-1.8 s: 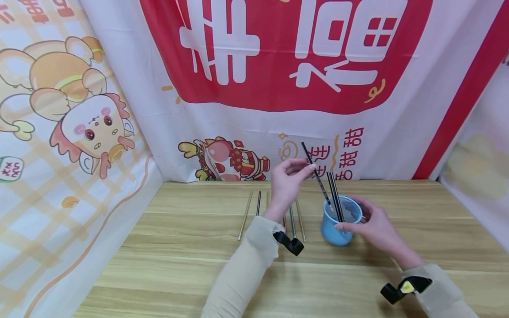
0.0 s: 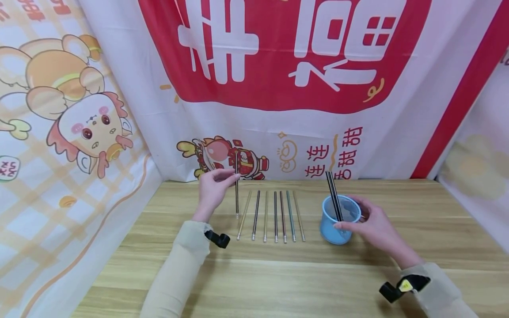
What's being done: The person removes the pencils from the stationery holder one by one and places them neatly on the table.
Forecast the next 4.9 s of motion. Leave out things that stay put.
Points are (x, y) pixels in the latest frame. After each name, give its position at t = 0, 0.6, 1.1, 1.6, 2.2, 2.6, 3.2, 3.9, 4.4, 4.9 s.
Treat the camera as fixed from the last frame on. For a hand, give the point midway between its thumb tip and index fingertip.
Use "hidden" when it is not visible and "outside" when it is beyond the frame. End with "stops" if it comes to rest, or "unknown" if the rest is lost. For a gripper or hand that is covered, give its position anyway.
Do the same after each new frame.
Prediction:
black pencil: (237, 186) (233, 202) (233, 207) (234, 212) stops
left hand: (233, 173) (232, 186) (234, 195) (234, 201) (235, 202) (235, 200) (246, 187) (291, 192) (317, 190) (328, 192)

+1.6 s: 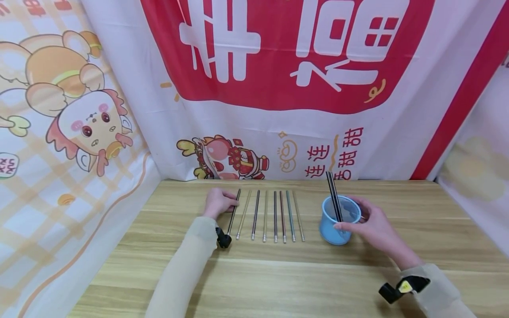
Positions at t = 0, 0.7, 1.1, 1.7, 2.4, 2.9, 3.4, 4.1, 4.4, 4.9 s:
left hand: (234, 200) (235, 201) (235, 199) (246, 187) (291, 192) (318, 190) (328, 192) (331, 194) (330, 192) (329, 186)

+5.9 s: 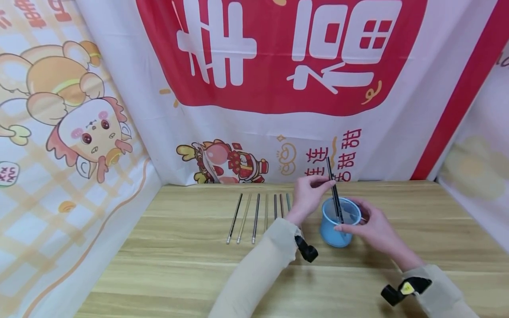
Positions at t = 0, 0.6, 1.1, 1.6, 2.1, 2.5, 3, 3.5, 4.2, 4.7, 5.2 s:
dark metallic pencil: (335, 189) (329, 182) (314, 170) (286, 168) (265, 177) (251, 179) (235, 184) (225, 193) (225, 210) (225, 213) (225, 215)
left hand: (329, 179) (323, 171) (309, 161) (282, 159) (261, 165) (248, 168) (233, 173) (225, 181) (226, 199) (227, 205) (227, 205)

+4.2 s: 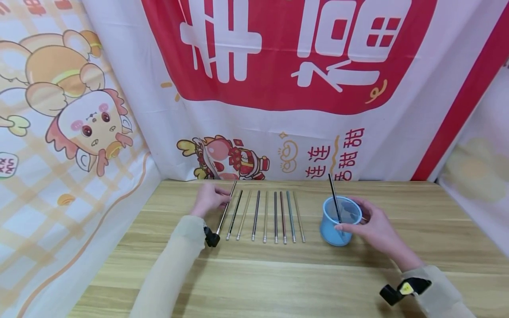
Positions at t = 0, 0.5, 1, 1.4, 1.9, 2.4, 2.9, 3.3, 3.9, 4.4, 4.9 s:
left hand: (227, 196) (227, 202) (227, 202) (227, 201) (229, 187) (254, 181) (281, 188) (298, 188) (320, 187) (329, 187) (332, 189)

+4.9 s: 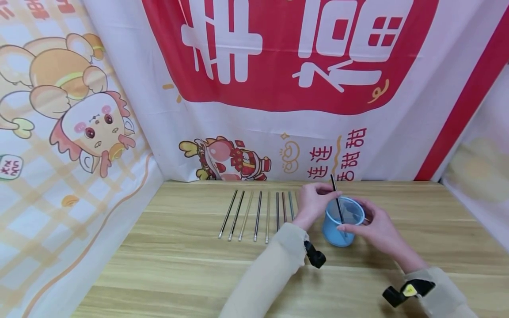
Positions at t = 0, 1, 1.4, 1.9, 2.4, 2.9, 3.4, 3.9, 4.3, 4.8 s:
black pencil: (338, 204) (324, 178) (292, 165) (246, 175) (221, 195) (219, 206) (220, 211) stops
left hand: (334, 190) (312, 161) (281, 150) (239, 160) (222, 176) (221, 193) (222, 197) (222, 198) (217, 182) (207, 198)

